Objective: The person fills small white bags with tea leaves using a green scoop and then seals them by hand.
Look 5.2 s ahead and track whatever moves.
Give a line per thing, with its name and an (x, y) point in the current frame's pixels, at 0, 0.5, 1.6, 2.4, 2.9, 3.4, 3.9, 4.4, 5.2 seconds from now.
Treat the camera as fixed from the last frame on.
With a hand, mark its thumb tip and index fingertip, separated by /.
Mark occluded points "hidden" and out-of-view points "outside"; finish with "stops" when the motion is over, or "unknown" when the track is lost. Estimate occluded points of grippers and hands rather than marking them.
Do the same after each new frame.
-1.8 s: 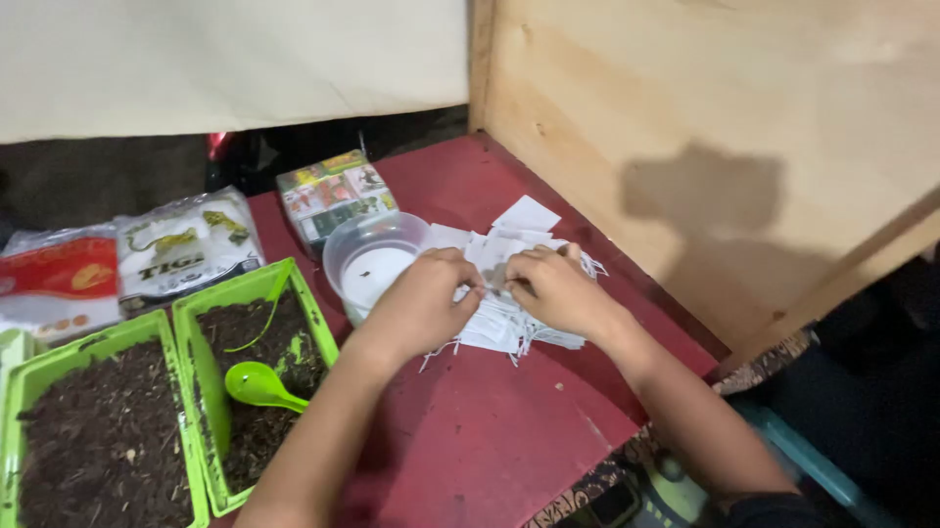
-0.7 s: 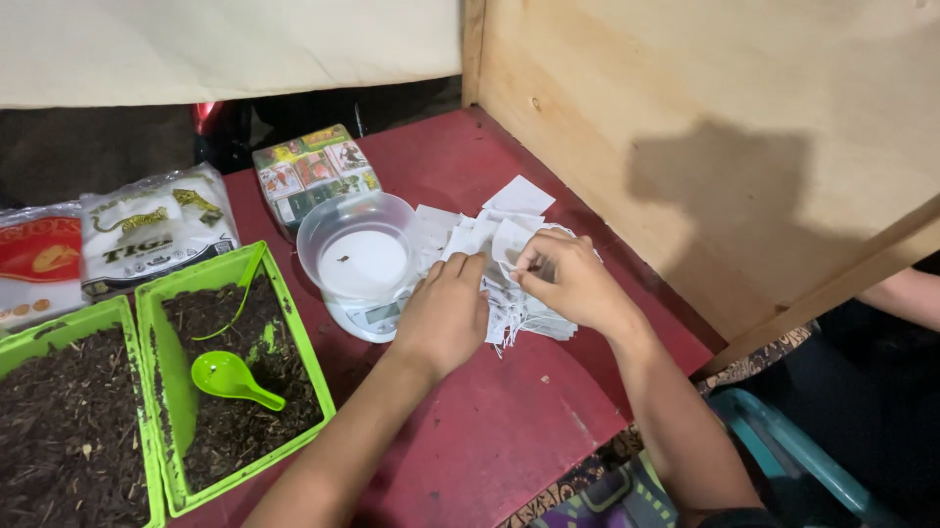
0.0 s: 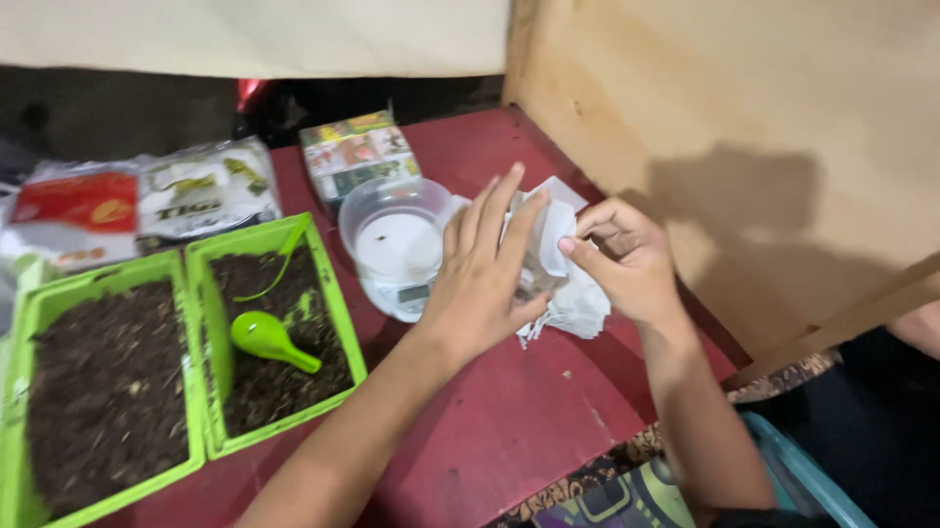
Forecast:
small white drawstring tea bag: (546, 239) (321, 289) (196, 345) (192, 356) (184, 341) (183, 338) (196, 342) stops
green plastic scoop: (270, 340) (270, 340) (270, 340) (270, 340) (260, 345) (271, 311) (274, 290) (272, 331) (254, 342)
left hand: (540, 296)/(543, 192) (366, 320)/(304, 228) (223, 348)/(155, 295) (240, 357)/(183, 306) (213, 360)/(156, 330) (213, 356)/(160, 330) (217, 358)/(172, 332) stops
right hand: (558, 246)/(572, 231) (334, 289)/(326, 279) (202, 339)/(192, 352) (218, 370)/(174, 391) (287, 378)/(325, 361) (314, 301)/(303, 289) (319, 301)/(319, 303) (309, 321)/(310, 335) (294, 341)/(294, 344)

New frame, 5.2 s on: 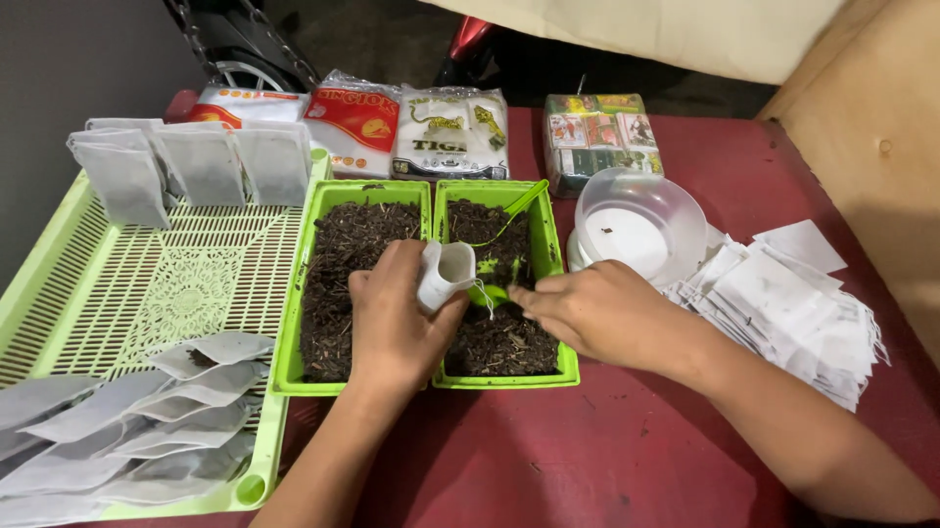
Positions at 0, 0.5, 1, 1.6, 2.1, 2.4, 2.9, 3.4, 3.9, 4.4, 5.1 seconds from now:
green plastic scoop: (492, 295) (493, 276) (527, 277) (523, 293) (532, 285) (519, 303) (513, 298) (516, 296) (517, 290) (540, 236) (504, 240)
right hand: (533, 309)/(524, 310) (542, 294)/(530, 286) (574, 281)/(558, 273) (562, 313)/(571, 320) (569, 288)/(561, 280) (554, 304)/(539, 303) (536, 288)/(531, 306) (544, 282)/(531, 289) (548, 261)/(536, 271) (587, 194)/(574, 200) (536, 185)/(525, 195)

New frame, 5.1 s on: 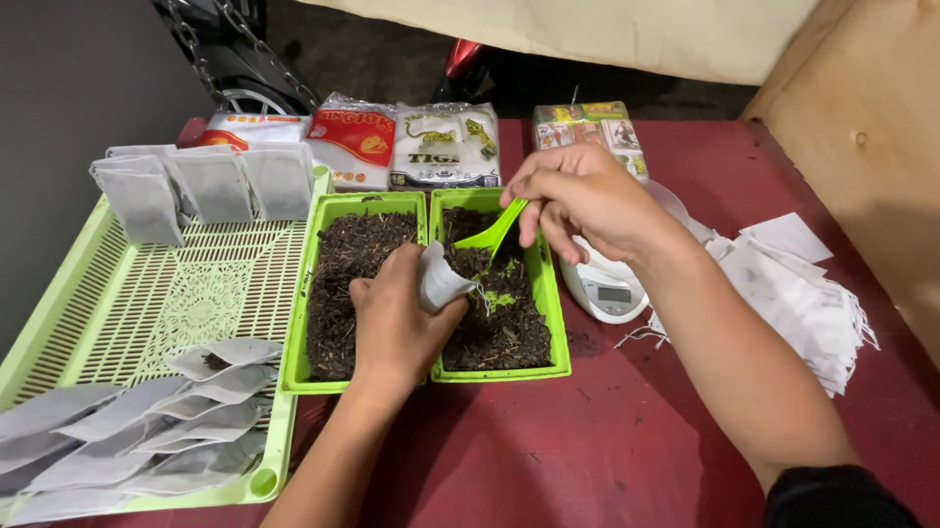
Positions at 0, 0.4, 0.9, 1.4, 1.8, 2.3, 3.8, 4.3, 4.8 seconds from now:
small white drawstring tea bag: (441, 279) (442, 275) (443, 276) (440, 276) (443, 273) (444, 274) (445, 275) (428, 268) (410, 260)
green plastic scoop: (491, 236) (483, 242) (485, 241) (482, 241) (490, 232) (495, 218) (504, 220) (523, 244) (499, 301)
left hand: (457, 302)/(429, 260) (458, 302)/(431, 262) (458, 303)/(432, 266) (457, 302)/(432, 265) (457, 301)/(429, 268) (459, 296)/(428, 268) (460, 297)/(431, 267) (444, 279)/(423, 259) (443, 271)/(397, 237)
right hand: (519, 185)/(510, 195) (511, 201)/(498, 207) (509, 205)/(496, 210) (508, 200)/(498, 205) (519, 195)/(506, 200) (534, 186)/(518, 188) (552, 181)/(535, 181) (539, 224)/(529, 226) (518, 251)/(507, 263)

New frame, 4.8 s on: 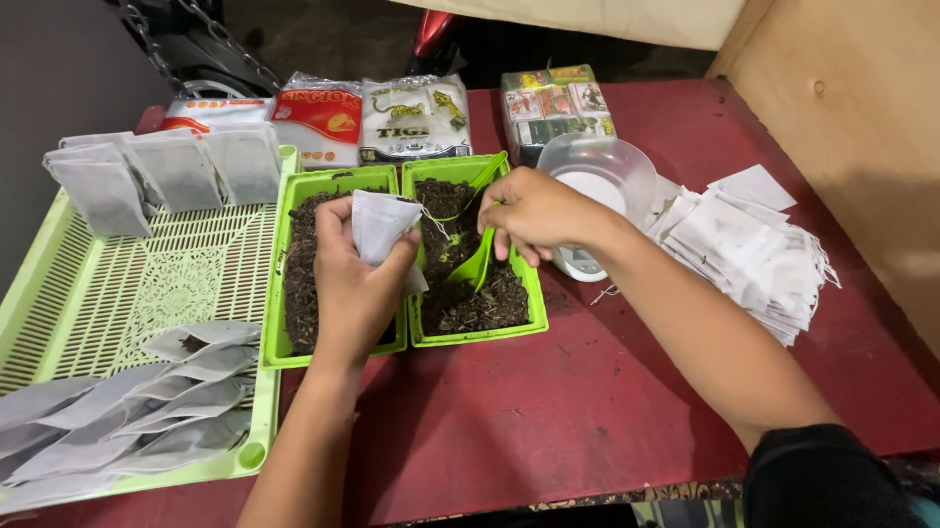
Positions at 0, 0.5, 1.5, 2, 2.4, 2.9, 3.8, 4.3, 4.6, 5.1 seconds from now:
small white drawstring tea bag: (382, 229) (382, 229) (424, 251) stops
green plastic scoop: (474, 265) (467, 260) (482, 171) (482, 176) (478, 180) (478, 186) (475, 188) (476, 191) stops
left hand: (415, 237)/(367, 206) (414, 240)/(370, 189) (446, 271)/(433, 231) (446, 270)/(422, 221) (447, 270)/(423, 222) stops
right hand: (489, 214)/(480, 228) (481, 221)/(472, 230) (539, 129)/(521, 137) (530, 126)/(517, 140) (527, 127)/(513, 142) (512, 135)/(507, 152) (511, 137)/(504, 155) (514, 138)/(508, 157) stops

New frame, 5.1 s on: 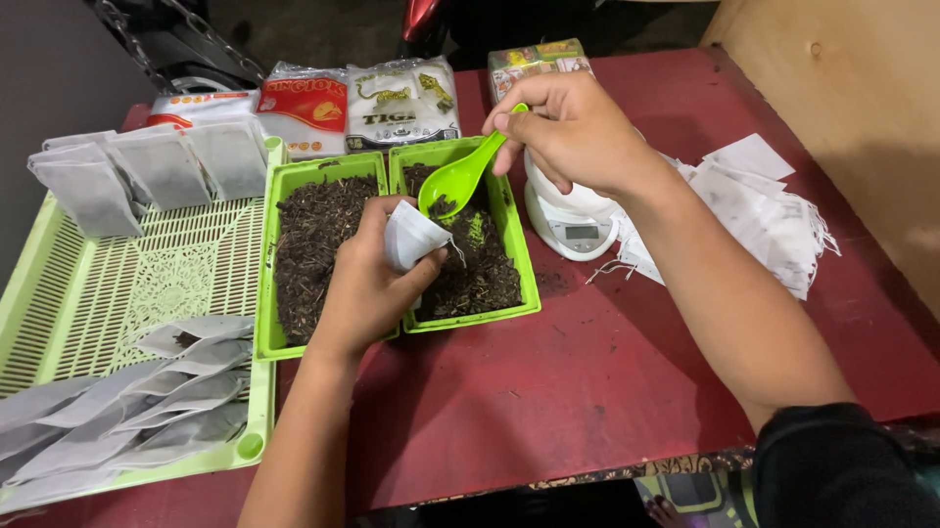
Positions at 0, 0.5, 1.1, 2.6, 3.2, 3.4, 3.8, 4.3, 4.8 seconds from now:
small white drawstring tea bag: (411, 236) (372, 220) (359, 219) (379, 224) (410, 241) stops
green plastic scoop: (460, 177) (483, 193) (459, 248) (469, 200) (468, 169) (468, 172) (466, 175) stops
left hand: (439, 257)/(412, 213) (403, 233)/(364, 193) (390, 220)/(351, 193) (412, 232)/(375, 204) (440, 260)/(409, 201) stops
right hand: (499, 120)/(491, 137) (505, 159)/(490, 165) (483, 215)/(467, 219) (501, 164)/(487, 177) (508, 120)/(503, 132) (506, 123)/(499, 139) (501, 128)/(492, 145) stops

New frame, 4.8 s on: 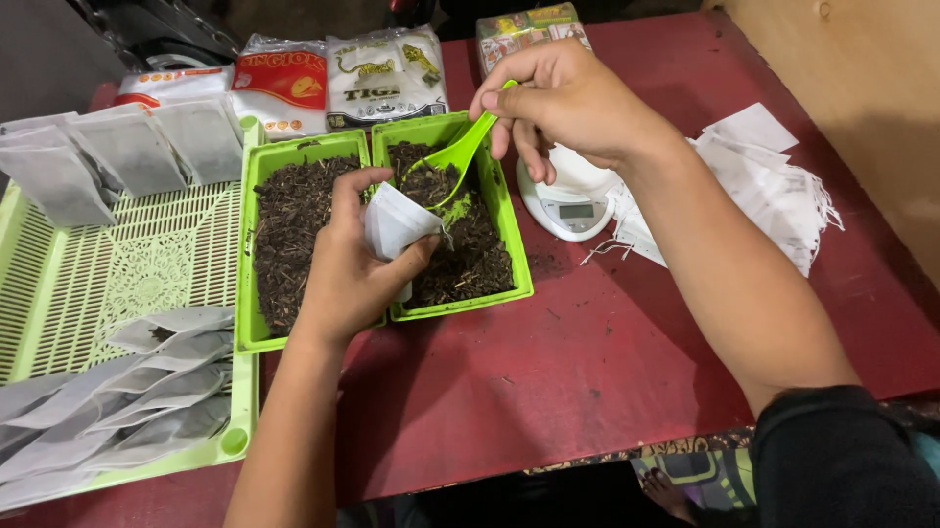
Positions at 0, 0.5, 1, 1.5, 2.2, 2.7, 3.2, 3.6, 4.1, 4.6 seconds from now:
small white drawstring tea bag: (397, 224) (395, 224) (394, 225) (394, 225) (379, 216) (383, 220) (424, 200) (417, 200) (406, 203) (390, 194)
green plastic scoop: (451, 158) (450, 153) (449, 159) (444, 158) (480, 219) (445, 242) stops
left hand: (433, 243)/(390, 182) (429, 243)/(388, 183) (428, 243)/(388, 185) (429, 244)/(389, 184) (423, 236)/(373, 179) (435, 240)/(378, 174) (410, 211)/(396, 202) (391, 201)/(379, 217) (421, 220)/(416, 190) (405, 205)/(396, 192)
right hand: (483, 100)/(473, 123) (486, 93)/(478, 113) (485, 98)/(473, 122) (485, 92)/(475, 112) (481, 175)/(499, 188) (422, 213)/(430, 211) (449, 156)/(446, 150) (447, 161)/(451, 163) (429, 161)/(430, 166) (416, 200)/(410, 197)

